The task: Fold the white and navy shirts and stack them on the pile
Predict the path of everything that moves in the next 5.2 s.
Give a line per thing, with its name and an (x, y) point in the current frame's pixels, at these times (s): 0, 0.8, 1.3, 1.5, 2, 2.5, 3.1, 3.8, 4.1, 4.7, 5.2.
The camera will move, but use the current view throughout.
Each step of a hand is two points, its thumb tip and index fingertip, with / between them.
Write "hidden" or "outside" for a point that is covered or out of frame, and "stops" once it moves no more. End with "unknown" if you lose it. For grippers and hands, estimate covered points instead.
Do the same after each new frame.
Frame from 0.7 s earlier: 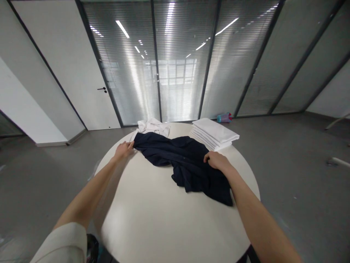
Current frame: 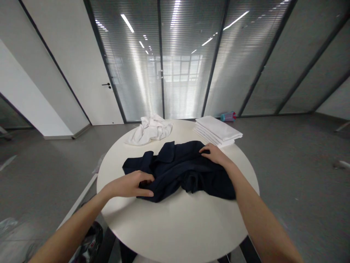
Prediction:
navy button-up shirt: (178, 169) (172, 172) (172, 172) (173, 172) (173, 171) (171, 172) (173, 171) (171, 172) (172, 172) (169, 168) (172, 171)
left hand: (153, 192)/(152, 188) (158, 154)/(158, 158) (159, 158)/(154, 157) (156, 154)/(152, 156) (158, 159)/(156, 160) (160, 161)/(160, 161) (158, 160)/(157, 161) (160, 162)/(160, 162) (159, 162)/(159, 162) (136, 140)/(135, 144) (163, 173)/(167, 166)
right hand: (202, 154)/(199, 153) (196, 157)/(194, 154) (196, 157)/(194, 154) (196, 157)/(194, 154) (196, 157)/(194, 154) (196, 157)/(194, 154) (195, 157)/(193, 154) (196, 157)/(194, 154) (196, 157)/(194, 154) (199, 152)/(196, 150) (198, 157)/(199, 153)

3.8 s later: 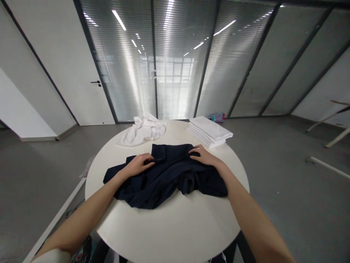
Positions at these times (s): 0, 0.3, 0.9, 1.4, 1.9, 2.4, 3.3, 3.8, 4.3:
navy button-up shirt: (166, 172) (167, 172) (164, 169) (167, 171) (171, 162) (161, 174) (154, 176) (151, 166) (139, 149)
left hand: (154, 163)/(154, 163) (153, 163)/(153, 163) (129, 141)/(128, 145) (158, 174)/(162, 167) (133, 160)/(140, 156) (132, 182)/(141, 172) (178, 138)/(169, 138) (129, 146)/(131, 142) (90, 147)/(2, 137)
right hand: (190, 157)/(188, 154) (190, 157)/(188, 154) (193, 151)/(190, 150) (192, 157)/(193, 152) (215, 132)/(213, 135) (207, 134)/(206, 136) (204, 166)/(197, 165) (186, 145)/(184, 140) (190, 137)/(249, 102)

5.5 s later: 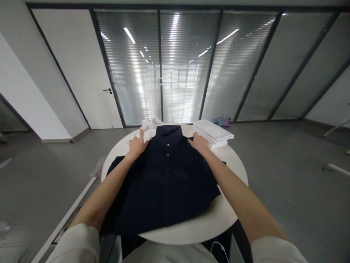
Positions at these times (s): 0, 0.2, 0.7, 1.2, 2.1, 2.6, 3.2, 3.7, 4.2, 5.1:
navy button-up shirt: (166, 183) (166, 186) (165, 183) (161, 179) (173, 199) (171, 191) (165, 185) (167, 191) stops
left hand: (149, 142)/(143, 137) (145, 155)/(144, 149) (110, 212)/(111, 210) (115, 207)/(121, 185) (140, 149)/(139, 147) (145, 145)/(144, 143) (155, 150)/(154, 145) (164, 162)/(162, 152) (133, 142)/(131, 140) (143, 158)/(145, 151)
right hand: (188, 141)/(193, 139) (189, 152)/(192, 144) (209, 191)/(211, 189) (194, 182)/(195, 159) (195, 148)/(194, 145) (181, 139)/(182, 138) (197, 142)/(196, 142) (217, 147)/(220, 143) (190, 141)/(188, 136) (176, 162)/(176, 157)

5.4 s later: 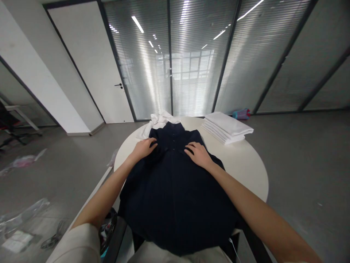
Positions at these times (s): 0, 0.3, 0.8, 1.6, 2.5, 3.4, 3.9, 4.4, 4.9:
navy button-up shirt: (175, 186) (174, 185) (174, 184) (174, 183) (171, 199) (173, 193) (174, 199) (174, 193) (176, 177)
left hand: (158, 145)/(158, 141) (158, 148)/(156, 141) (163, 148)/(161, 141) (114, 194)/(109, 205) (103, 223)/(110, 193) (113, 233)/(125, 216) (111, 238)/(123, 219) (139, 160)/(141, 157) (170, 125)/(166, 119)
right hand: (185, 151)/(185, 147) (183, 156)/(184, 148) (187, 146)/(190, 141) (232, 187)/(235, 189) (254, 226)/(253, 212) (256, 242)/(246, 230) (259, 239)/(249, 210) (230, 199)/(223, 188) (180, 131)/(179, 127)

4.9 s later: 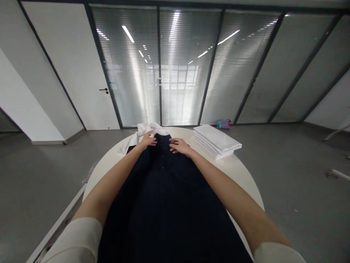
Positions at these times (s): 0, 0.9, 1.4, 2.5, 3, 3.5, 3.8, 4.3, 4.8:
navy button-up shirt: (164, 201) (164, 199) (163, 191) hidden (158, 188) (149, 198) (148, 200) (148, 195) (146, 201)
left hand: (159, 138)/(154, 131) (155, 147)/(156, 142) (155, 136)/(156, 132) unknown
right hand: (169, 146)/(168, 140) (172, 147)/(171, 146) (175, 135)/(174, 133) unknown

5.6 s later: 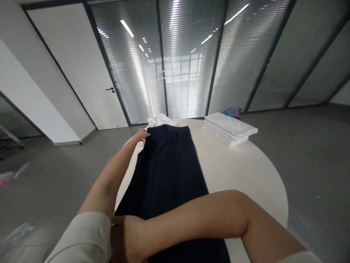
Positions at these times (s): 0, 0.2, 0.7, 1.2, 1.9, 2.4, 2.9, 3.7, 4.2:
navy button-up shirt: (167, 179) (168, 178) (178, 178) (183, 184) (187, 189) (182, 201) (178, 205) (181, 208) (183, 211)
left hand: (152, 136)/(148, 133) (152, 136)/(148, 135) (163, 126)/(162, 127) (176, 135)/(176, 134) (171, 216)/(172, 207) outside unknown
right hand: outside/(122, 260) (128, 249)/(129, 246) (152, 242)/(159, 244) (203, 256)/(205, 256) (206, 256)/(207, 257) (204, 261)/outside outside outside outside

